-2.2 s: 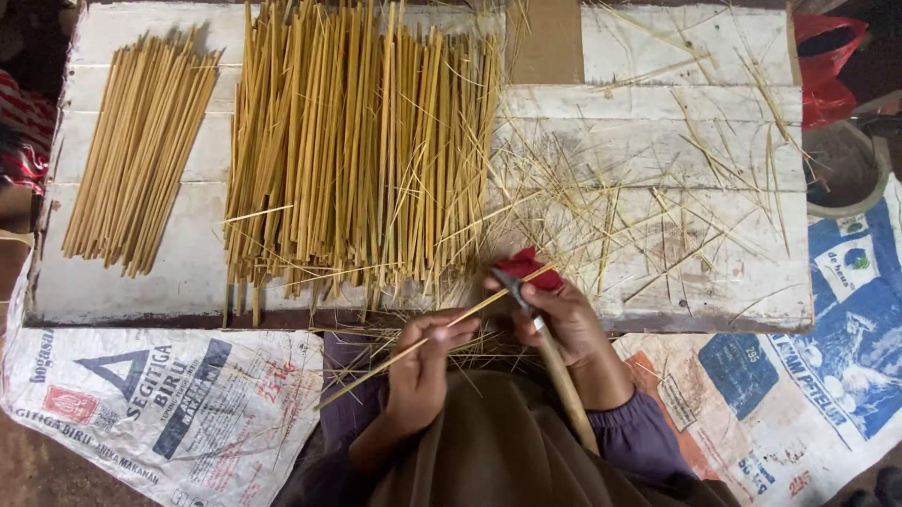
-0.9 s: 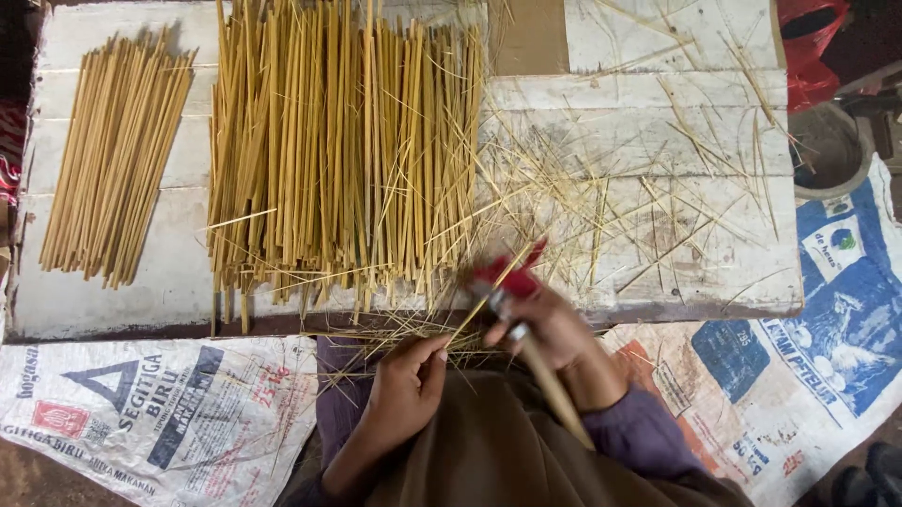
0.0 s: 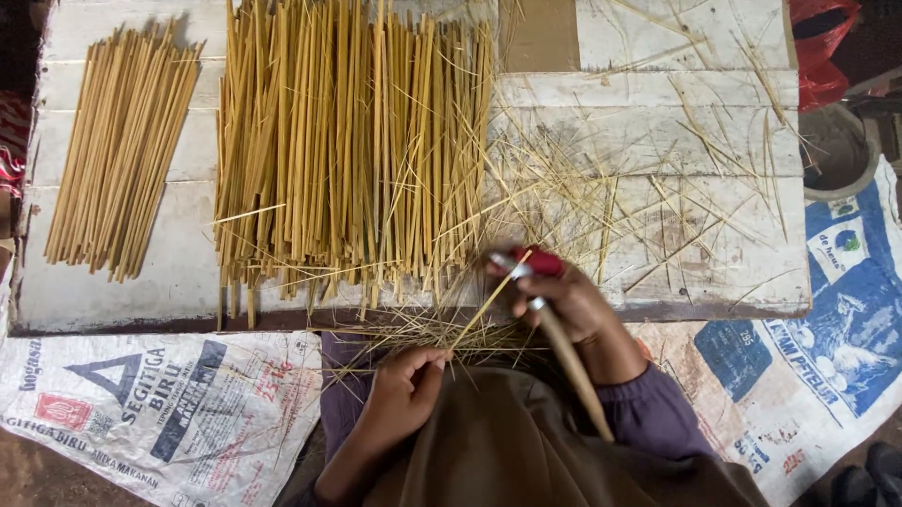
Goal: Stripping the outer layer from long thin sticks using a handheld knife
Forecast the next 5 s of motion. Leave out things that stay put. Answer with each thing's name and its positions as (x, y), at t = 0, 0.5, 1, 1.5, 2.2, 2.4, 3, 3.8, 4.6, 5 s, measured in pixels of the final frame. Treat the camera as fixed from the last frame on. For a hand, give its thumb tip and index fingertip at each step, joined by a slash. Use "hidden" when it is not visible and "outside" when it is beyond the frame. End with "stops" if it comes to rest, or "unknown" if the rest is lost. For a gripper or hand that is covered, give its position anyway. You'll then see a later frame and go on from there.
wooden-handled knife: (555, 335) (537, 359) (535, 362) (599, 313) (534, 366) (569, 331) (521, 377) (548, 345) (556, 332) (528, 342)
thin bamboo stick: (448, 351) (451, 334) (452, 344) (451, 342) (455, 346) (452, 354) (449, 340) (393, 375) (446, 318) (433, 323)
left hand: (441, 363)/(451, 355) (436, 354)/(446, 341) (445, 358)/(457, 333) (438, 361)/(453, 344) (445, 362)/(462, 340) (444, 365)/(465, 347) (435, 361)/(453, 334) (434, 344)/(440, 337) (405, 360)/(411, 358) (392, 363)/(398, 360)
right hand: (520, 287)/(500, 248) (497, 318)/(474, 285) (493, 311)/(478, 294) (582, 239)/(567, 214) (494, 315)/(470, 290) (535, 269)/(512, 240) (474, 335)/(453, 311) (510, 285)/(493, 258) (518, 270)/(500, 249) (486, 289)/(472, 258)

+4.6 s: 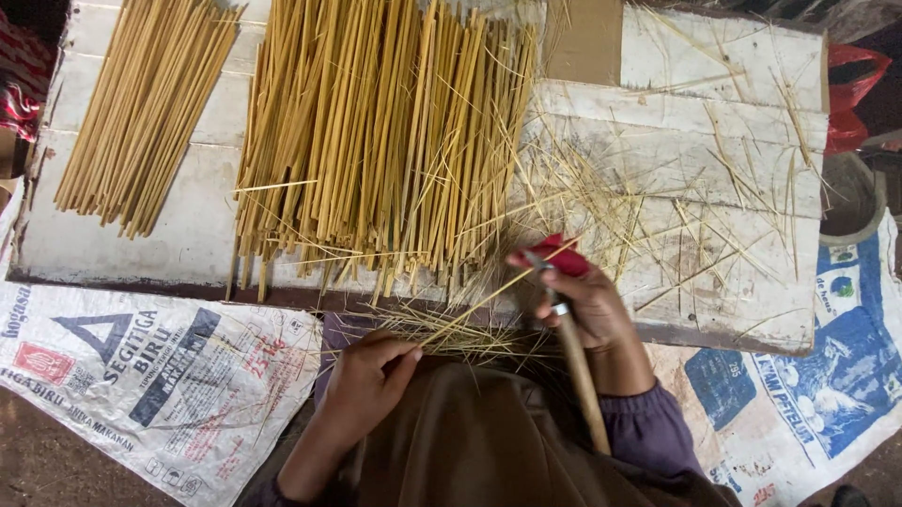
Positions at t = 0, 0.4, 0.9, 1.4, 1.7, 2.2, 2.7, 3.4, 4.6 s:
wooden-handled knife: (572, 342) (542, 349) (558, 283) (460, 298) (495, 314) (512, 319) (513, 338) (648, 378) (669, 375)
thin bamboo stick: (462, 315) (450, 319) (264, 249) (154, 107) (157, 92) hidden hidden hidden hidden
left hand: (417, 352)/(422, 351) (405, 354)/(410, 352) (239, 322)/(237, 330) (164, 206)/(146, 198) (179, 180)/(164, 173) (142, 138)/(149, 143) outside/(11, 195) (484, 323)/(488, 311) (517, 148)/(512, 154)
right hand: (543, 276)/(525, 253) (507, 292)/(494, 259) (530, 206)/(516, 181) (427, 236)/(403, 209) (472, 254)/(449, 232) (490, 262)/(471, 241) (486, 278)/(467, 255) (658, 311)/(654, 306) (673, 305)/(675, 305)

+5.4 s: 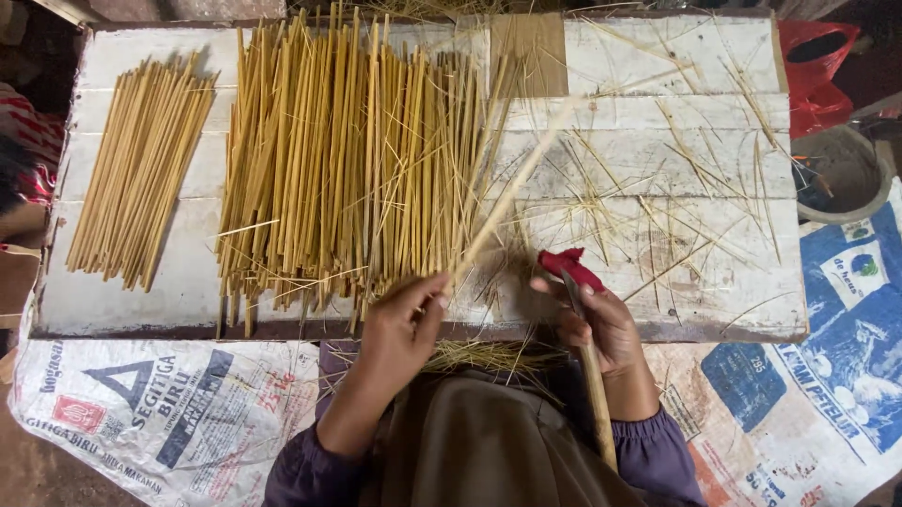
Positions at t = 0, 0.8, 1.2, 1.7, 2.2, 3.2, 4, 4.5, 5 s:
wooden-handled knife: (592, 370) (573, 361) (561, 344) (538, 353) (546, 336) (565, 335) (512, 376) (587, 326) (587, 327)
thin bamboo stick: (505, 201) (529, 287) (482, 302) (476, 301) (473, 305) (471, 321) (476, 308) (464, 316) (463, 320)
left hand: (436, 300)/(443, 274) (466, 338)/(465, 322) (428, 352)/(433, 342) (428, 351)/(437, 343) (420, 358)/(427, 348) (421, 369)/(439, 374) (435, 355)/(441, 348) (421, 361)/(423, 354) (424, 362)/(426, 354)
right hand: (581, 289)/(555, 265) (549, 284)/(537, 260) (526, 278)/(508, 263) (502, 292)/(488, 264) (512, 274)/(497, 244) (531, 276)/(508, 253) (475, 328)/(457, 299) (564, 255)/(546, 221) (563, 254)/(538, 230)

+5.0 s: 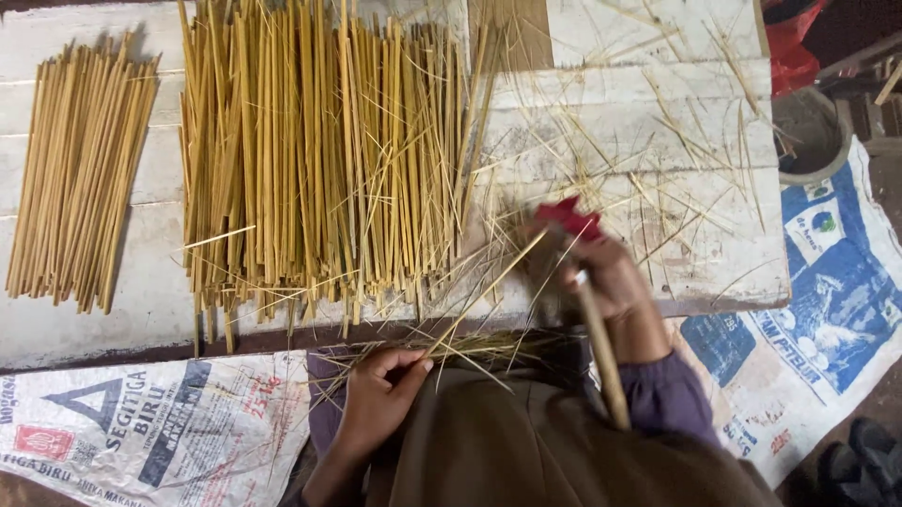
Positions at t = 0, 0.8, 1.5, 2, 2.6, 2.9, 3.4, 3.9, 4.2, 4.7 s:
wooden-handled knife: (593, 315) (590, 317) (510, 368) (504, 368) (528, 355) (514, 371) (549, 340) (511, 381) (600, 329) (555, 357)
thin bamboo stick: (462, 315) (460, 327) (459, 316) (457, 310) (420, 362) (426, 361) (411, 373) (414, 372) (431, 331) (383, 336)
left hand: (426, 363)/(427, 355) (421, 365)/(419, 366) (427, 340)/(424, 354) (418, 332)/(422, 345) (437, 352)/(440, 342) (440, 348)/(446, 348) (438, 349)/(439, 347) (440, 351)/(445, 348) (430, 340)/(433, 335) (410, 314)/(407, 311)
right hand: (566, 243)/(536, 218) (563, 247)/(552, 231) (467, 321)/(454, 309) (458, 323)/(450, 301) (485, 305)/(469, 279) (471, 329)/(445, 307) (512, 281)/(499, 257) (465, 344)/(447, 325) (587, 261)/(577, 216) (536, 270)/(499, 262)

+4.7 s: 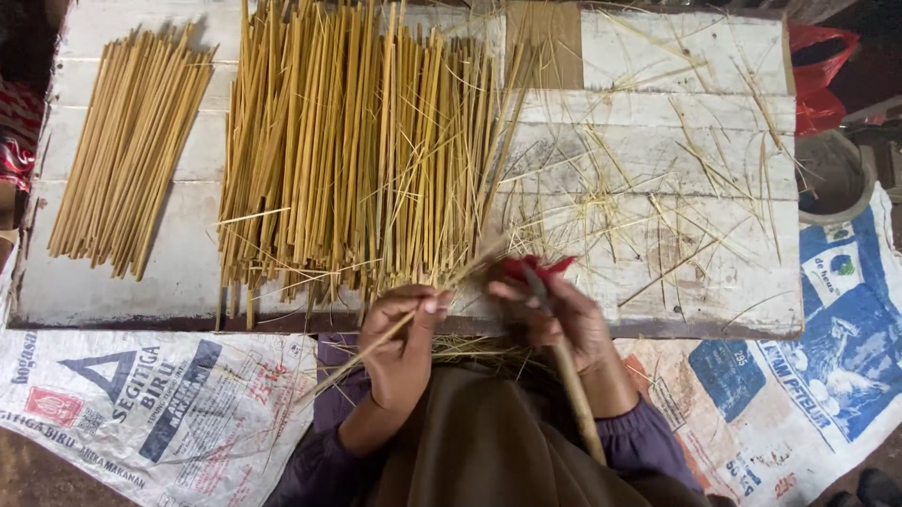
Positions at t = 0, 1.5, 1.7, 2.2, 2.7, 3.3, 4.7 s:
wooden-handled knife: (565, 361) (561, 347) (552, 354) (594, 328) (523, 375) (574, 334) (533, 365)
thin bamboo stick: (403, 321) (464, 343) (462, 340) (462, 343) (464, 335) (456, 352) (441, 349)
left hand: (430, 303)/(428, 299) (452, 356)/(459, 348) (449, 357)/(457, 349) (448, 360)/(458, 353) (449, 357)/(460, 335) (437, 372)/(454, 352) (440, 354)/(447, 341)
right hand: (553, 274)/(517, 264) (529, 294)/(510, 255) (520, 295)/(506, 272) (569, 263)/(553, 232) (488, 333)/(469, 288) (545, 275)/(524, 247) (495, 308)/(484, 286)

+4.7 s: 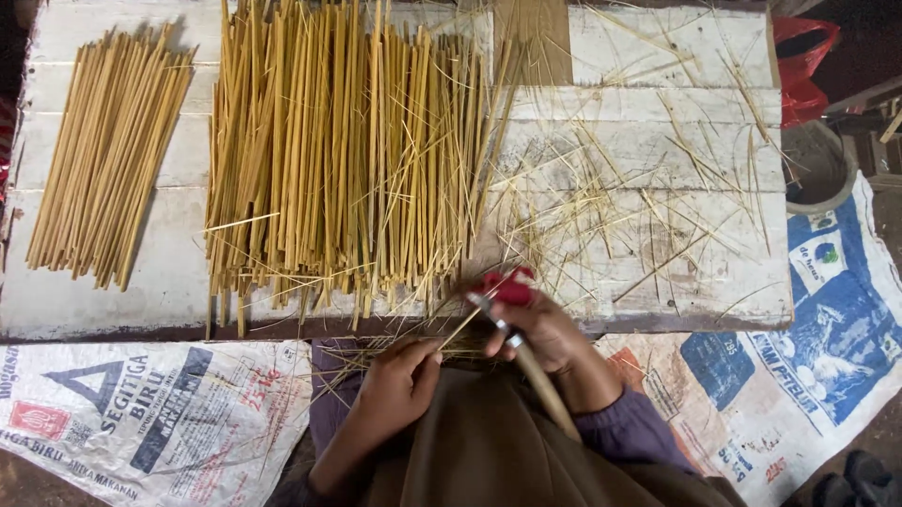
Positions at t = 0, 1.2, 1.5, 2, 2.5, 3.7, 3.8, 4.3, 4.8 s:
wooden-handled knife: (530, 366) (518, 377) (554, 347) (538, 371) (502, 382) (593, 322) (577, 333) (585, 329) (578, 324)
thin bamboo stick: (437, 352) (417, 363) (408, 368) (452, 325) (456, 322) (465, 332) (454, 331) (449, 331) (459, 327)
left hand: (436, 357)/(443, 343) (438, 348)/(440, 351) (435, 354)/(436, 353) (445, 345)/(449, 353) (432, 353)/(438, 349) (429, 369)/(435, 363) (428, 359)/(436, 353) stops
right hand: (491, 309)/(479, 287) (478, 331)/(464, 301) (523, 289)/(509, 259) (526, 279)/(472, 278) (456, 335)/(448, 325) (568, 246)/(550, 235) (551, 263)/(528, 236) (556, 264)/(534, 229) (555, 257)/(535, 237)

